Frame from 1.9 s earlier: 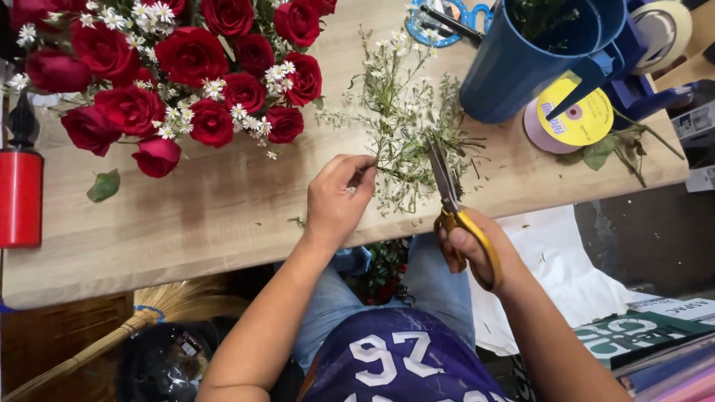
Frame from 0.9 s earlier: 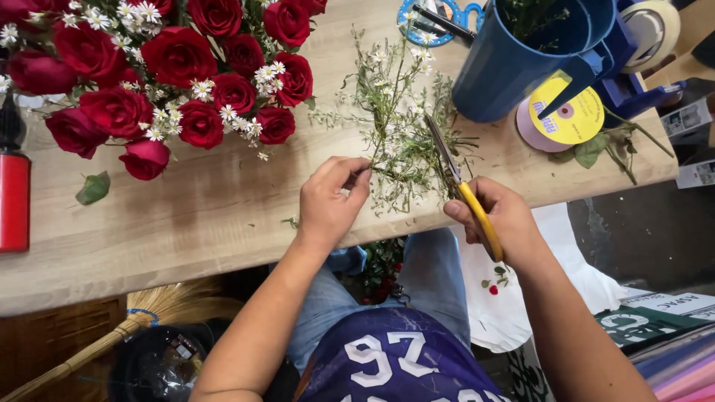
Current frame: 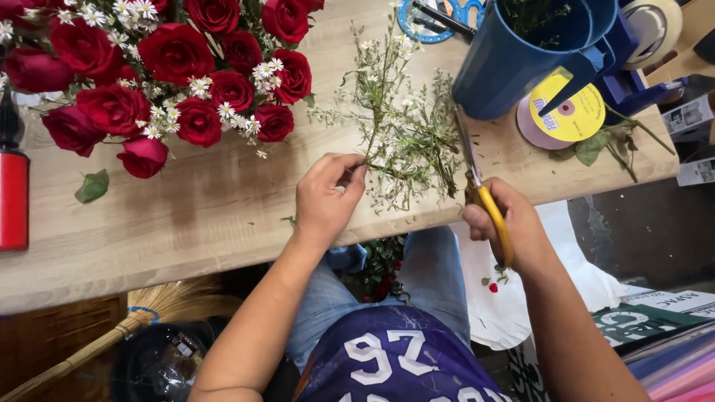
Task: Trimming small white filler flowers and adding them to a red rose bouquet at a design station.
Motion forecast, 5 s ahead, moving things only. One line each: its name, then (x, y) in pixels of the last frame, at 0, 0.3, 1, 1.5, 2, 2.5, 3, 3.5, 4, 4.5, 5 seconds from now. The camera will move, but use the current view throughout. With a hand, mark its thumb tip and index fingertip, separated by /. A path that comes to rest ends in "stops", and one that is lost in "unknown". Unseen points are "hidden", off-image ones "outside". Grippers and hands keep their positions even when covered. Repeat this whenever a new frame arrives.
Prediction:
yellow-handled scissors: (477, 186) (452, 209) (442, 215) (449, 214) (486, 179) (484, 161) (472, 189) (454, 197) (453, 198) (493, 171) (475, 161)
white filler flower sprig: (382, 98) (380, 102) (391, 108) (385, 113) (384, 109) (377, 109) (375, 109) (389, 113) (389, 115) (379, 111) (397, 114)
left hand: (363, 169)/(363, 160) (366, 171)/(365, 160) (375, 180)/(377, 171) (370, 175)/(370, 166) (361, 172)/(364, 165) (355, 174)/(358, 168) (348, 173)/(348, 163) (352, 175)/(353, 165) (354, 177)/(354, 166) (341, 174)/(344, 165) (351, 173)/(350, 163)
right hand: (462, 208)/(467, 209) (451, 227)/(440, 234) (438, 240)/(438, 244) (447, 240)/(449, 240) (474, 200)/(491, 208) (494, 186)/(502, 187) (480, 219)/(463, 211) (475, 220)/(443, 228) (465, 222)/(447, 228) (492, 195)/(506, 192) (477, 173)/(487, 161)

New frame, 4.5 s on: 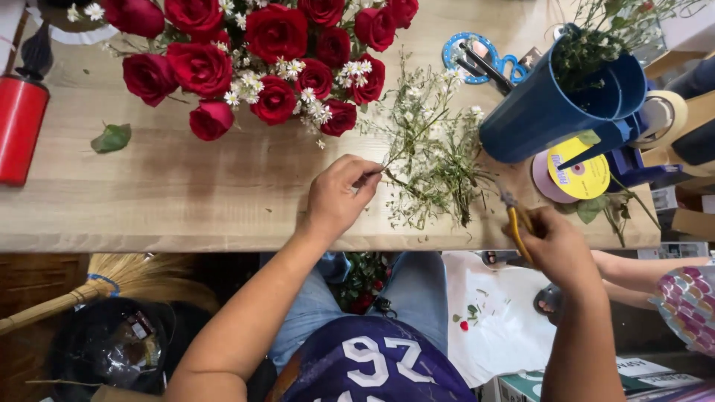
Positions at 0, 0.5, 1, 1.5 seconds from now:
yellow-handled scissors: (512, 205) (498, 193) (518, 214) hidden
white filler flower sprig: (427, 127) (445, 133) (489, 145) (511, 138)
left hand: (377, 177)/(381, 169) (387, 178)/(390, 169) (411, 188)/(413, 181) (396, 205)/(401, 201)
right hand: (507, 227)/(518, 227) (498, 204)/(507, 195) (466, 165)/(472, 172) (482, 160)/(486, 166)

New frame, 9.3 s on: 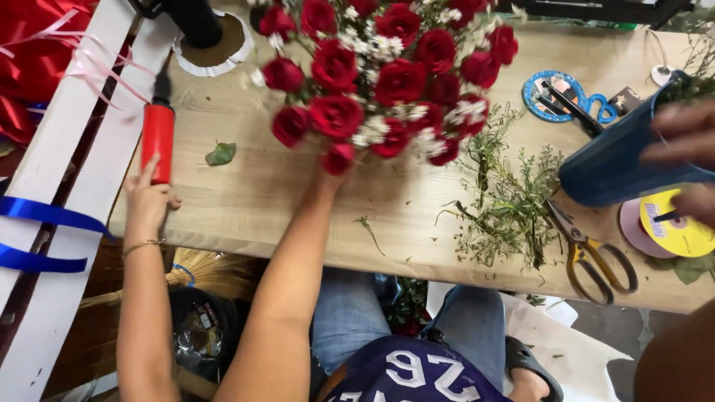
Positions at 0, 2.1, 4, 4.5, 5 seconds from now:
yellow-handled scissors: (581, 242) (581, 242) (581, 242) (581, 242) (533, 257)
white filler flower sprig: hidden hidden (615, 148) (563, 131) (552, 122)
red rose bouquet: (382, 76) (361, 78) stops
left hand: (375, 141)/(363, 131) (388, 198)/(371, 165) (583, 168)/(577, 165) (541, 159)/(539, 158) (549, 126)/(545, 124)

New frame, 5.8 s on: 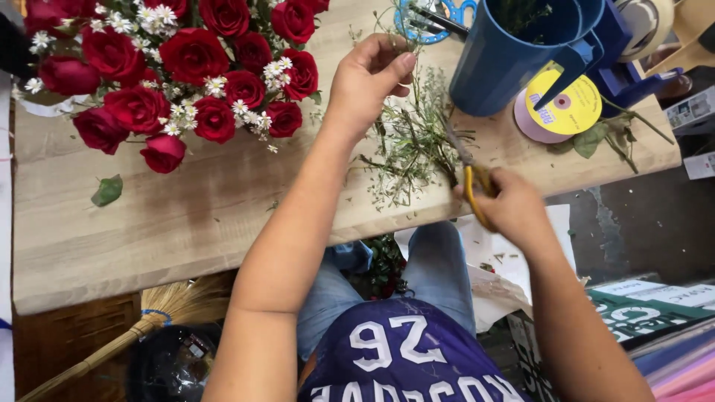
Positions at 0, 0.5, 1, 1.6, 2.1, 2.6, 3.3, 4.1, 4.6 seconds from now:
yellow-handled scissors: (468, 165) (489, 140) (501, 149) stops
white filler flower sprig: (411, 50) (424, 47) (408, 34) (401, 37) (447, 54) (466, 44) (415, 56) (413, 54) (406, 45)
left hand: (410, 60)/(406, 49) (428, 59)/(420, 54) (408, 44)/(405, 37) (401, 50)/(400, 45) (440, 86)/(435, 51) (401, 132)/(402, 128) (414, 106)/(412, 103) (413, 87)/(408, 87) (406, 77)/(403, 82)
right hand: (453, 189)/(472, 190) (476, 148)/(484, 113) (438, 138)/(443, 120) (439, 134)/(439, 131) (436, 98)/(438, 96) (444, 88)/(449, 86) (423, 103)/(426, 96) (409, 118)/(414, 113) (424, 142)/(421, 119)

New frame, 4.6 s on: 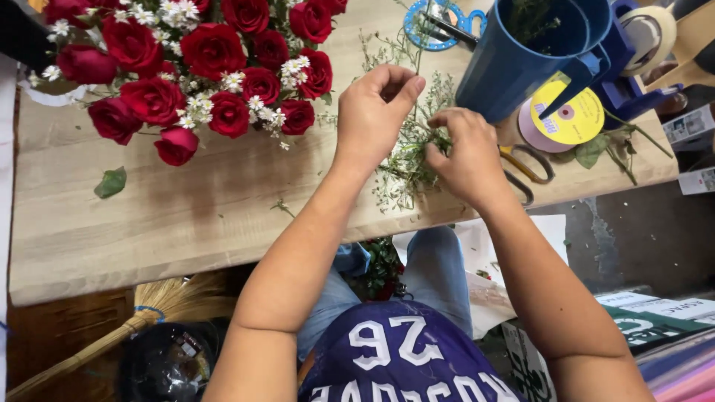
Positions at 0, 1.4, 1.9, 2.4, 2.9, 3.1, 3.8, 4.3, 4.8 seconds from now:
yellow-handled scissors: (503, 156) (503, 156) (493, 152) (498, 157) (525, 147) (513, 153) (456, 163) (456, 161) (473, 172)
white filler flower sprig: (421, 50) (419, 38) (408, 45) (403, 60) (406, 68) (409, 74) (417, 83) stops
left hand: (420, 81)/(416, 86) (415, 86)/(411, 93) (396, 110)/(397, 111) (386, 121)/(387, 121) (385, 130)/(386, 130) (389, 133)/(389, 133) (391, 136)/(388, 131) (391, 134)/(387, 129) (385, 133)/(381, 130)
right hand: (432, 147)/(430, 124) (436, 149)/(445, 152) (513, 171)/(522, 162) (518, 180)/(519, 166) (507, 172)/(528, 168) (492, 181)/(507, 176) (477, 166)/(441, 197) (480, 160)/(441, 198) (487, 189)/(454, 204)

